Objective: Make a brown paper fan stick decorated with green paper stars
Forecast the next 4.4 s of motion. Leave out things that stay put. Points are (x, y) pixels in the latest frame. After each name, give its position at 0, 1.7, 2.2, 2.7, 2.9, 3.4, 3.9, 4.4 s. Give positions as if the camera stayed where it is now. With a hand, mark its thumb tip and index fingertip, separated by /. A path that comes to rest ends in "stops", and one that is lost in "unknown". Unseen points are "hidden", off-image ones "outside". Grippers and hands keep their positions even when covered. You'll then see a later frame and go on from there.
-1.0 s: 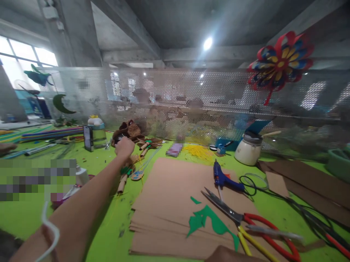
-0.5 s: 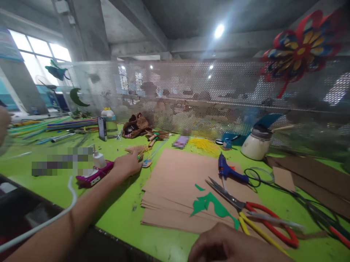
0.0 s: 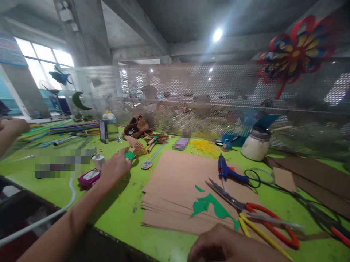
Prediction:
brown paper fan stick with green star: (130, 154) (133, 108) (151, 137) stops
left hand: (127, 158)/(127, 150) (134, 122)/(125, 114) (149, 136)/(143, 131) (164, 142)/(167, 140) (192, 163)/(197, 162) (216, 179)/(216, 185) (213, 177)/(216, 180) (213, 179)/(213, 183)

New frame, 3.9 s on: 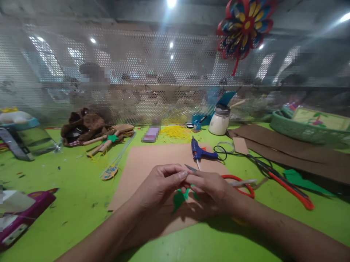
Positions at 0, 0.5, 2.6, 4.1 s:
left hand: (189, 175)/(192, 177) (189, 176)/(190, 179) (156, 154)/(158, 155) (178, 201)/(182, 201)

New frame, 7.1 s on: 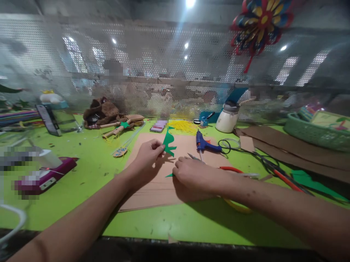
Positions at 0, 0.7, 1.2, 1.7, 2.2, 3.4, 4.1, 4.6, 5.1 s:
large green paper cutout: (168, 142) (168, 139) (182, 148) (189, 146) (188, 148) (186, 147) (186, 148) (220, 124) (236, 130)
medium green paper scrap: (170, 175) (184, 150) (183, 159) (190, 155) (189, 156) hidden hidden hidden hidden
tiny green paper scrap: hidden (178, 173) (178, 173) (181, 175) (179, 173) (176, 156) hidden hidden hidden
left hand: (167, 147)/(164, 152) (168, 147)/(167, 148) (180, 156)/(177, 159) (181, 174)/(183, 174) (179, 169)/(179, 176) (174, 161)/(175, 161) (185, 166)/(184, 159) (167, 146)/(167, 141) (174, 164)/(177, 166)
right hand: (182, 183)/(185, 184) (186, 151)/(187, 156) (184, 157)/(184, 158) (190, 154)/(191, 152) (190, 154)/(190, 152) (190, 157)/(189, 154) (185, 160)/(185, 160) (215, 135)/(219, 135) (232, 135)/(232, 137)

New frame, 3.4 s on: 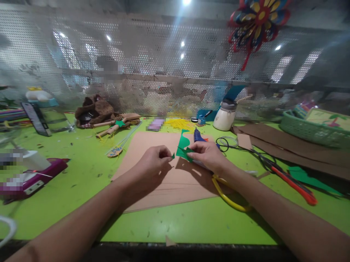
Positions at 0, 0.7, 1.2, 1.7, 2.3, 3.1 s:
large green paper cutout: (183, 146) (183, 147) (219, 121) (233, 128) (208, 124) (208, 124)
left hand: (171, 161)/(172, 161) (182, 165)/(182, 158) (163, 145)/(163, 140) (172, 163)/(174, 166) (172, 166)/(175, 172) (186, 158)/(188, 163)
right hand: (187, 156)/(187, 153) (182, 160)/(183, 160) (213, 133)/(216, 133) (230, 133)/(229, 135) unknown

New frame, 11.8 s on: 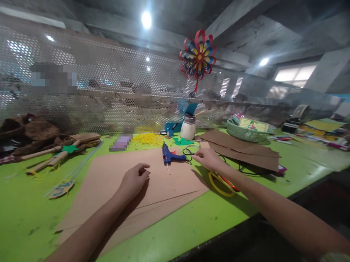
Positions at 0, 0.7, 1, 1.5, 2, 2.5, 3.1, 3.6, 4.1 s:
blue hot glue gun: (170, 156) (169, 154) (179, 146) (192, 143) stops
dark brown paper sheet: (240, 148) (240, 148) (240, 148) (240, 148) (240, 148) (235, 143) (233, 142) (226, 106) (152, 177)
left hand: (150, 173)/(150, 169) (153, 177)/(154, 178) (157, 179)/(158, 180) (159, 181)/(160, 183) stops
right hand: (193, 156)/(196, 159) (175, 160)/(175, 155) (186, 150)/(186, 146) (198, 146)/(196, 142) (195, 146)/(195, 142) (230, 147)/(231, 144) (242, 141)/(245, 139) (240, 124)/(235, 122) (168, 198)/(171, 203)

